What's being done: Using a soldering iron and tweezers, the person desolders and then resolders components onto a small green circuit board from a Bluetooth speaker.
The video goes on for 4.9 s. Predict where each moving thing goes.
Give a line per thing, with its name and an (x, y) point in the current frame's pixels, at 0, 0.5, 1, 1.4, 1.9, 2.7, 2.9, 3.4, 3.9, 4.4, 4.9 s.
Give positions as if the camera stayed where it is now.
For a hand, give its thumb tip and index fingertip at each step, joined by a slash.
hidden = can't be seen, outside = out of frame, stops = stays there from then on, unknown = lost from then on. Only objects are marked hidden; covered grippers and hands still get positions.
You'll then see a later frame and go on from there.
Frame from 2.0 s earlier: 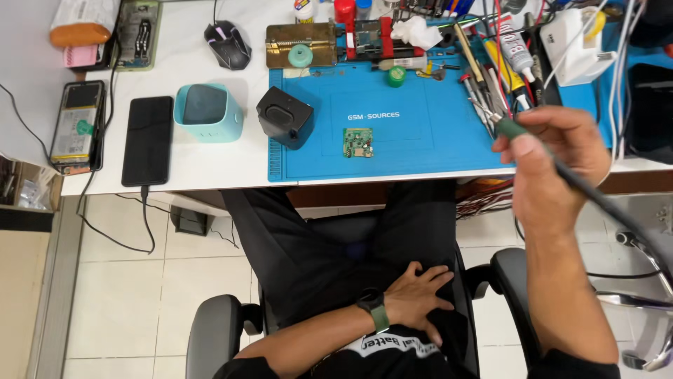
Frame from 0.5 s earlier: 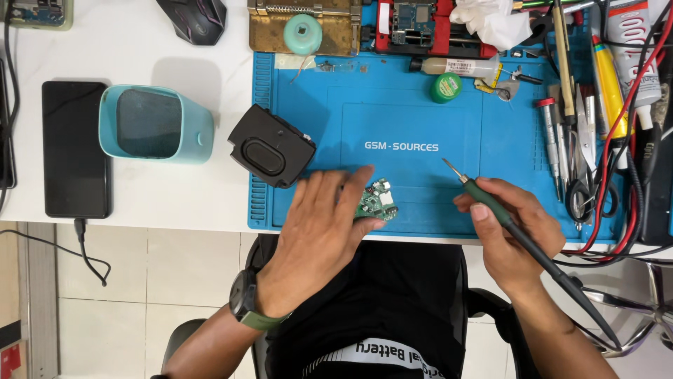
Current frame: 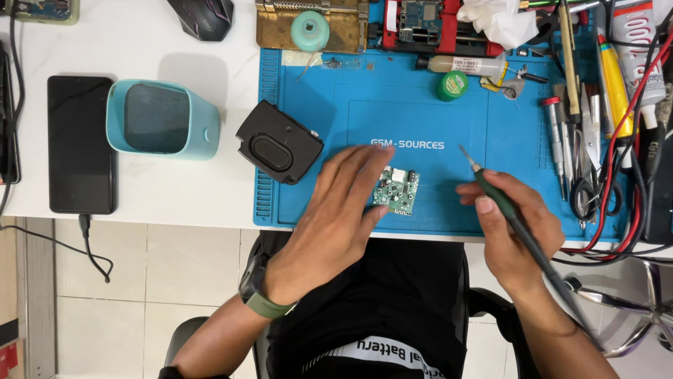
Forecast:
small green circuit board: (395, 191) (402, 197) (407, 197) (406, 200) (400, 214) (401, 197) (401, 198) (404, 204) stops
soldering iron with green grip: (519, 226) (461, 230) (471, 219) (468, 225) (469, 231) (481, 252) (476, 259) (471, 270) (466, 272) stops
left hand: (388, 210)/(392, 159) (400, 227)/(386, 154) (400, 230)/(393, 161) (399, 228)/(402, 172) (412, 244)/(404, 207) (409, 235)/(398, 219) (407, 237)/(396, 218) (404, 248)/(400, 230) (402, 247)/(397, 232) (401, 237)/(393, 228) (399, 245)/(395, 234)
right hand: (485, 205)/(490, 181) (406, 227)/(426, 187) (425, 211)/(439, 186) (422, 228)/(433, 193) (421, 231)/(424, 195) (441, 237)/(444, 223) (437, 243)/(440, 229) (435, 250)/(439, 236) stops

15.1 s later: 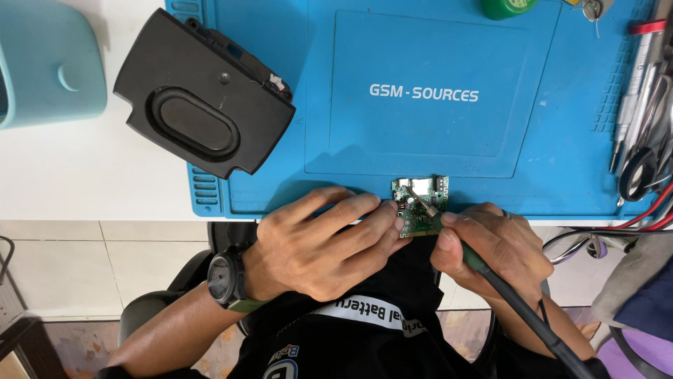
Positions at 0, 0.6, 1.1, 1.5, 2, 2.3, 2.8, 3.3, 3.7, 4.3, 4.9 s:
soldering iron with green grip: (487, 271) (487, 271) (488, 271) (489, 270) (495, 272) (492, 271) (489, 270) (498, 258) (502, 251) stops
right hand: (446, 239)/(455, 225) (446, 238)/(454, 225) (446, 237)/(453, 225) (446, 238)/(453, 224) (454, 241)/(459, 225) (446, 240)/(454, 225) (445, 239)/(451, 225) (451, 228)/(452, 217) stops

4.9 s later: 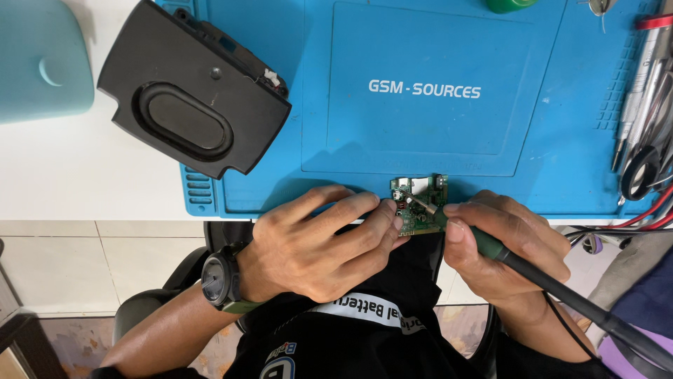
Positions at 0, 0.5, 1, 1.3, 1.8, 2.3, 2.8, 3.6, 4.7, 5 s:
small green circuit board: (419, 205) (419, 206) (420, 206) (420, 206) (420, 206) (420, 206) (419, 206) (420, 204) (414, 209) (397, 181)
soldering iron with green grip: (506, 255) (509, 249) (511, 255) (504, 255) (506, 256) (524, 257) (508, 260) (524, 239) (592, 242) (590, 231)
left hand: (409, 243)/(396, 232) (409, 243)/(396, 232) (409, 245)/(396, 234) (410, 246)/(395, 233) (412, 245)/(395, 233) (410, 243)/(395, 234) (406, 245)/(398, 232) (409, 238)/(394, 230) (411, 221)/(396, 177) (306, 220)/(403, 167)
right hand: (454, 226)/(457, 214) (456, 220)/(461, 212) (461, 226)/(465, 214) (457, 226)/(461, 215) (459, 225)/(463, 215) (478, 225)/(475, 214) (468, 232)/(463, 218) (473, 212)/(465, 203) (526, 215)/(549, 194) (531, 209)/(548, 185)

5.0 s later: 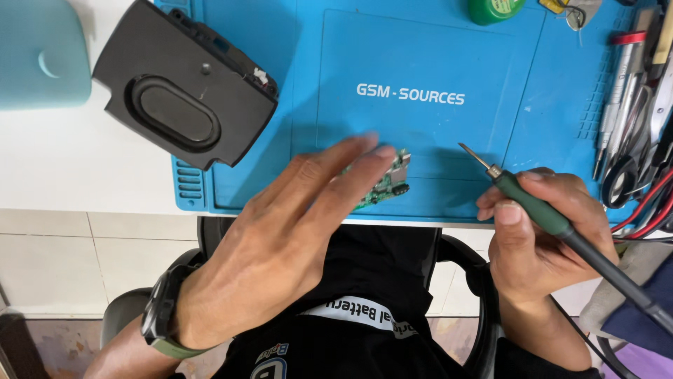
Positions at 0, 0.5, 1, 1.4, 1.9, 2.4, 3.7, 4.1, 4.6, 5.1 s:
small green circuit board: (381, 179) (369, 158) stops
soldering iron with green grip: (567, 233) (563, 240) (500, 251) (484, 249) stops
left hand: (294, 216)/(385, 164) (389, 183)/(382, 150) (366, 176)/(379, 137) (367, 176)/(384, 137) (364, 172)/(385, 139) (363, 172)/(387, 145) (344, 170)/(388, 150) (350, 171)/(387, 152) (354, 170)/(389, 150) (358, 172)/(388, 150)
right hand: (512, 211)/(529, 189) (509, 219)/(525, 197) (451, 227)/(463, 209) (436, 226)/(448, 210) (433, 221)/(444, 207) stops

